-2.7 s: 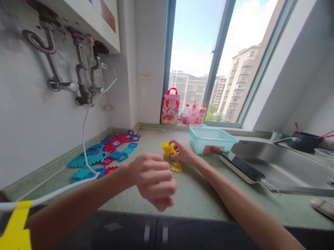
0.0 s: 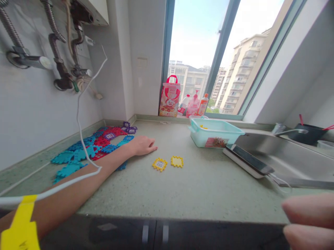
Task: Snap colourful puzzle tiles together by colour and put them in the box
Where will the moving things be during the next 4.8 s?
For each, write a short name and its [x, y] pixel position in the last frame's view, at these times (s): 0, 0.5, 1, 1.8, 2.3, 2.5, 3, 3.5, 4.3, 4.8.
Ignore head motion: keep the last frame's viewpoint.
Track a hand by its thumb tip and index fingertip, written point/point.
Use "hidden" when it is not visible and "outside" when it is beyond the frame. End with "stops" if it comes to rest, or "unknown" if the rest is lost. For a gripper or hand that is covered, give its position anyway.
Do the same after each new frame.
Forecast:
yellow puzzle tile with printed centre: [160, 165] [160, 165] [160, 165] [167, 161] [167, 161] [167, 162] [185, 131] hidden hidden hidden
yellow puzzle tile with plain centre: [177, 162] [177, 162] [177, 162] [175, 150] [170, 159] [170, 160] [186, 129] hidden hidden hidden
left hand: [156, 148]/[149, 148] [156, 148]/[150, 148] [156, 149]/[152, 150] [162, 167]/[160, 160] [164, 167]/[162, 159] [164, 166]/[162, 160] [165, 154]/[166, 142] [164, 153]/[165, 146] [161, 154]/[159, 148] [99, 196]/[102, 157]

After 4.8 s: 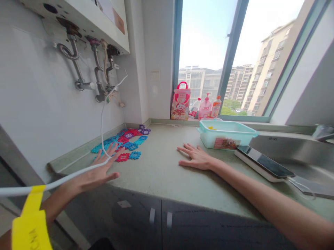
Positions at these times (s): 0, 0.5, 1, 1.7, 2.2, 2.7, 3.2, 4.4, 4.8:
purple puzzle tile: hidden hidden [139, 127] [138, 124] [166, 125] [186, 134] stops
purple puzzle tile: hidden hidden hidden hidden hidden hidden hidden [160, 137] [177, 146]
left hand: [120, 176]/[123, 149] [122, 161]/[126, 145] [126, 163]/[131, 149] [125, 162]/[130, 148] [140, 135]/[139, 130] [135, 137]/[132, 136] [135, 133]/[131, 133] [160, 130]/[156, 128] [180, 139]/[176, 134]
right hand: [179, 164]/[177, 148] [169, 176]/[163, 159] [136, 135]/[135, 131] [138, 127]/[138, 129] [163, 125]/[163, 130] [187, 134]/[186, 140] [186, 136]/[187, 143] stops

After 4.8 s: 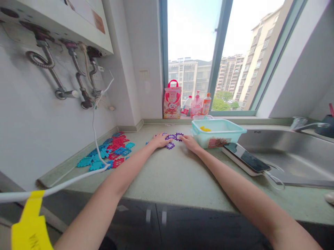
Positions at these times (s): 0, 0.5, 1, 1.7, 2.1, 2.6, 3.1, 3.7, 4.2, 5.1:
purple puzzle tile: [179, 137] [179, 138] [181, 140] [183, 142] [182, 144] [173, 149] [172, 148] [174, 146] [165, 155] [177, 148]
purple puzzle tile: [170, 146] [172, 150] [176, 152] [158, 149] [165, 162] [156, 166] stops
purple puzzle tile: hidden [157, 157] [157, 157] [157, 157] [157, 157] [157, 157] [157, 157] [157, 157] [158, 158] [169, 162]
purple puzzle tile: hidden [159, 140] hidden hidden hidden [155, 150] [156, 148] [161, 155] [161, 155] [170, 161]
left hand: [173, 140]/[169, 134] [160, 142]/[158, 133] [180, 148]/[179, 138] [160, 146]/[162, 140] [172, 154]/[174, 148] [150, 153]/[154, 146] [153, 153]/[155, 147] [157, 162]/[159, 154] [157, 162]/[160, 155] [162, 167]/[166, 160]

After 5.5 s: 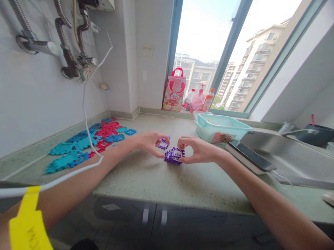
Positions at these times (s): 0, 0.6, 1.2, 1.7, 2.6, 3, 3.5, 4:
purple puzzle tile: [173, 160] [173, 160] [173, 160] [173, 160] [173, 160] [173, 160] [175, 160] [205, 126]
purple puzzle tile: [162, 145] [161, 146] [175, 154] [171, 155] hidden hidden hidden hidden
purple puzzle tile: [165, 140] [165, 140] [177, 141] [174, 149] [175, 155] [171, 156] [172, 157] [202, 124]
left hand: [163, 158]/[168, 147] [159, 150]/[159, 143] [173, 161]/[173, 151] [160, 137]/[162, 137] [164, 141]/[163, 134] [163, 141]/[163, 134] [165, 140]/[163, 134] [166, 141]/[163, 134]
right hand: [180, 160]/[181, 152] [179, 142]/[173, 137] [180, 143]/[181, 141] [177, 154]/[176, 149] [174, 170]/[163, 150] [167, 164]/[160, 156] [168, 162]/[162, 155] [197, 127]/[195, 123]

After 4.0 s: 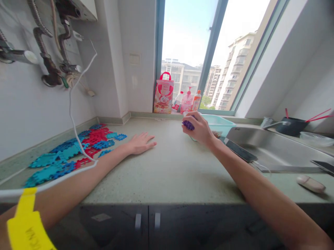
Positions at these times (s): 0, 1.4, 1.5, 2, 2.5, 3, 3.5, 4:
purple puzzle tile: [188, 126] [210, 120] [210, 120] [210, 121] hidden hidden hidden hidden
purple puzzle tile: [188, 124] [210, 119] [210, 119] [210, 119] hidden hidden hidden hidden
bunch of turquoise puzzle tiles: [51, 165] [51, 165] [51, 165] [51, 165] [51, 165] [51, 165] [51, 165] [88, 138]
bunch of red and blue puzzle tiles: [97, 138] [97, 138] [97, 138] [97, 138] [97, 138] [97, 138] [97, 138] [107, 137]
left hand: [157, 143]/[154, 137] [157, 145]/[154, 137] [157, 145]/[154, 137] [157, 145]/[154, 137] [157, 145]/[154, 137] [157, 146]/[154, 138] [99, 159]/[100, 142] [110, 151]/[108, 137]
right hand: [184, 127]/[182, 123] [204, 120]/[205, 120] [204, 120]/[206, 119] [204, 120]/[205, 117] [205, 120]/[205, 119] [193, 121]/[189, 118] [174, 142]/[169, 141] [171, 145]/[166, 145]

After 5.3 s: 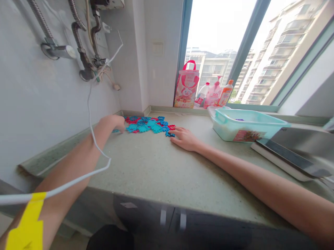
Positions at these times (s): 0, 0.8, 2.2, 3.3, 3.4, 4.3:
bunch of turquoise puzzle tiles: [146, 127] [148, 126] [165, 136] [173, 149] [171, 149] [169, 157]
bunch of red and blue puzzle tiles: [141, 121] [143, 120] [149, 122] [148, 122] [147, 122] [144, 122]
left hand: [130, 134]/[124, 129] [132, 133]/[132, 132] [153, 127]/[148, 131] [139, 123]/[142, 120] [138, 123]/[141, 119] [160, 139]/[160, 137]
right hand: [171, 138]/[168, 133] [169, 146]/[164, 143] [172, 142]/[172, 140] [178, 137]/[169, 133] [179, 136]/[172, 134] [183, 131]/[180, 131]

